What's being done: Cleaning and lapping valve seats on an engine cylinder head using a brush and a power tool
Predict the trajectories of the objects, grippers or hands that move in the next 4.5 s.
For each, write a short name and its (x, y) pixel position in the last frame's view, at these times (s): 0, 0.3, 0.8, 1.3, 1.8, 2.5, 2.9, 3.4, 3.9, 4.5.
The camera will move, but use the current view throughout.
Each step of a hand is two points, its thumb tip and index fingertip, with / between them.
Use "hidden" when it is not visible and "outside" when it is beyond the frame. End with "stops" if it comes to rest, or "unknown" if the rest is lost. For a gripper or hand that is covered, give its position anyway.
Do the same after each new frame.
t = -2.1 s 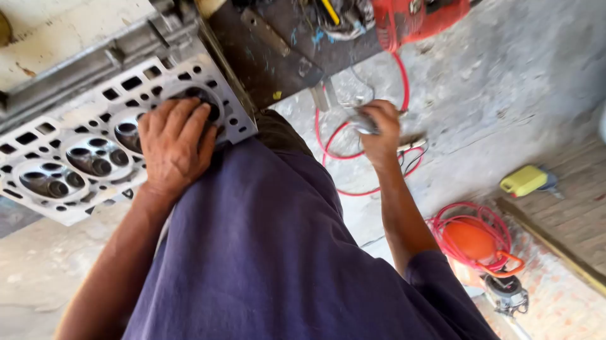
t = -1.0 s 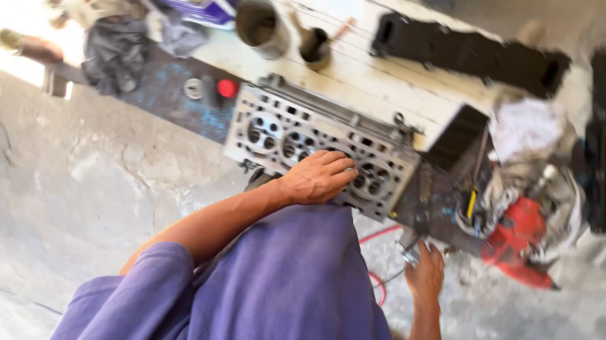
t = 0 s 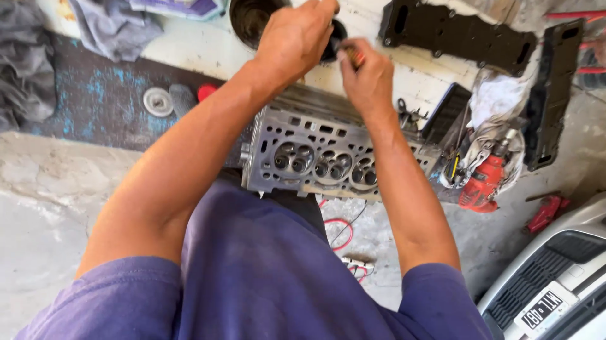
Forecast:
yellow-handled paintbrush: (351, 54) (367, 56) (393, 64) (345, 134) (356, 152) (340, 139) (307, 165) (308, 174) (314, 172) (325, 164)
right hand: (338, 57)/(340, 50) (350, 56)/(355, 69) (414, 85)/(410, 86) (342, 155)/(340, 151) (339, 166)/(338, 162) (310, 160)/(309, 155) (296, 187)/(291, 179) (298, 194)/(298, 188) (305, 199)/(300, 194) (308, 188)/(306, 183)

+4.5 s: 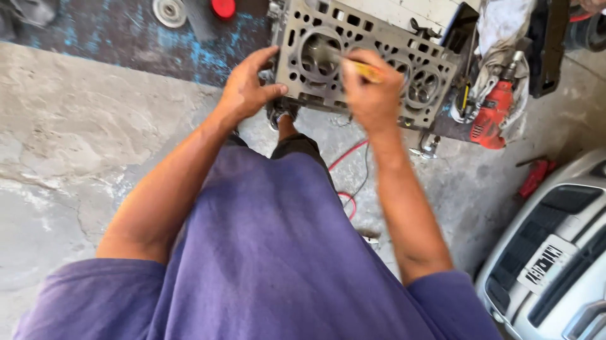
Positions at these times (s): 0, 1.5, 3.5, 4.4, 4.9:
yellow-handled paintbrush: (350, 65) (417, 51) (482, 79) (415, 102) (413, 89)
left hand: (283, 88)/(274, 45) (263, 89)/(271, 57) outside (291, 17)/outside (273, 27)/(270, 12)
right hand: (346, 61)/(342, 58) (408, 49)/(409, 48) (485, 76)/(486, 75) (418, 102)/(420, 97) (412, 86)/(411, 84)

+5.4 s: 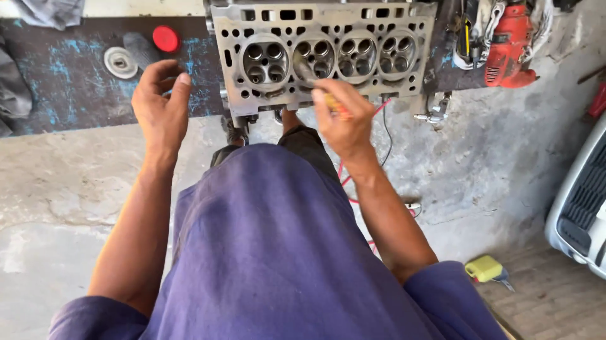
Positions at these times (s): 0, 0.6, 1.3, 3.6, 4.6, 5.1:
yellow-handled paintbrush: (322, 92) (340, 76) (333, 51) outside (469, 45) (452, 30)
left hand: (185, 79)/(180, 67) (193, 86)/(189, 77) (186, 104)/(184, 96) unknown
right hand: (327, 90)/(325, 84) (334, 79)/(330, 74) (328, 55)/(322, 59) outside (455, 44)/(458, 37) (451, 30)/(453, 22)

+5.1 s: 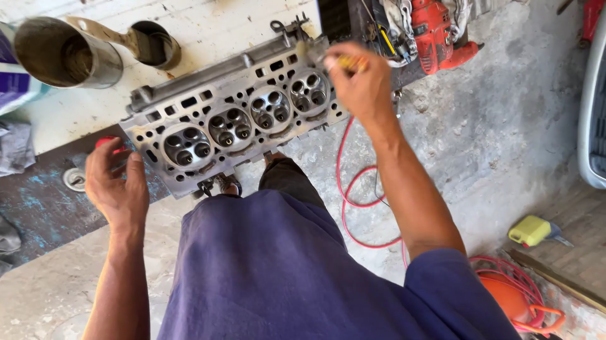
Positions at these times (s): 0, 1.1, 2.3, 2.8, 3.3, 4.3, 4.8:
yellow-handled paintbrush: (333, 59) (332, 98) (324, 79) (325, 88) (320, 108) (305, 98) (314, 113)
left hand: (132, 155)/(119, 141) (117, 183)/(105, 171) (132, 200)/(124, 189) (134, 195)/(129, 185) (134, 191)/(131, 180) (138, 191)/(135, 181) (141, 192)/(139, 182)
right hand: (332, 60)/(331, 53) (329, 103)/(325, 98) (318, 86)/(321, 91) (325, 91)/(322, 87) (319, 107)/(317, 101) (299, 101)/(296, 98) (308, 114)/(305, 111)

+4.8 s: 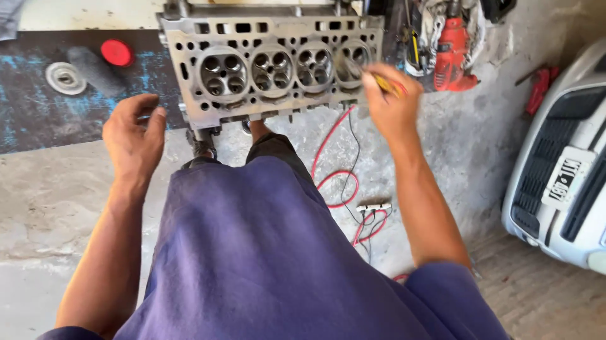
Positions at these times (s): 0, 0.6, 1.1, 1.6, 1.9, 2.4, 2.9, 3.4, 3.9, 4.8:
yellow-handled paintbrush: (373, 78) (347, 75) (336, 74) (336, 76) (338, 84) (305, 78) (304, 75) (289, 88) (287, 84) (296, 89)
left hand: (158, 109)/(158, 98) (148, 118)/(147, 105) (149, 119)/(144, 107) (154, 119)/(150, 107) (153, 119)/(149, 108) (152, 122)/(150, 111) (149, 126)/(144, 117) stops
right hand: (368, 77)/(365, 74) (344, 70)/(342, 64) (328, 80)/(326, 76) (327, 80)/(325, 75) (330, 76)/(329, 73) (298, 80)/(296, 75) (297, 74)/(294, 72) (289, 85)/(284, 82) (279, 86)/(276, 84) (290, 84)/(286, 81)

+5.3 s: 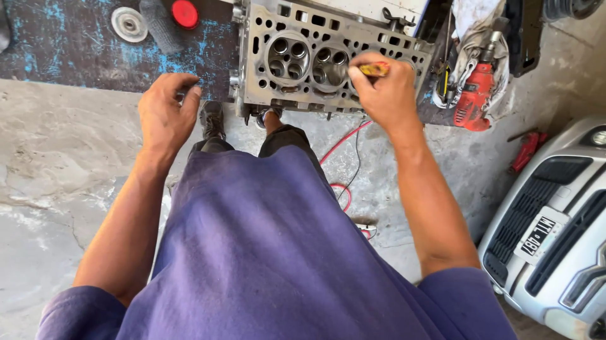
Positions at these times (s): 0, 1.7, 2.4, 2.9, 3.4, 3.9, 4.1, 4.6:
yellow-handled paintbrush: (363, 70) hidden hidden (358, 89) (355, 97) (325, 88) (315, 85) (286, 101)

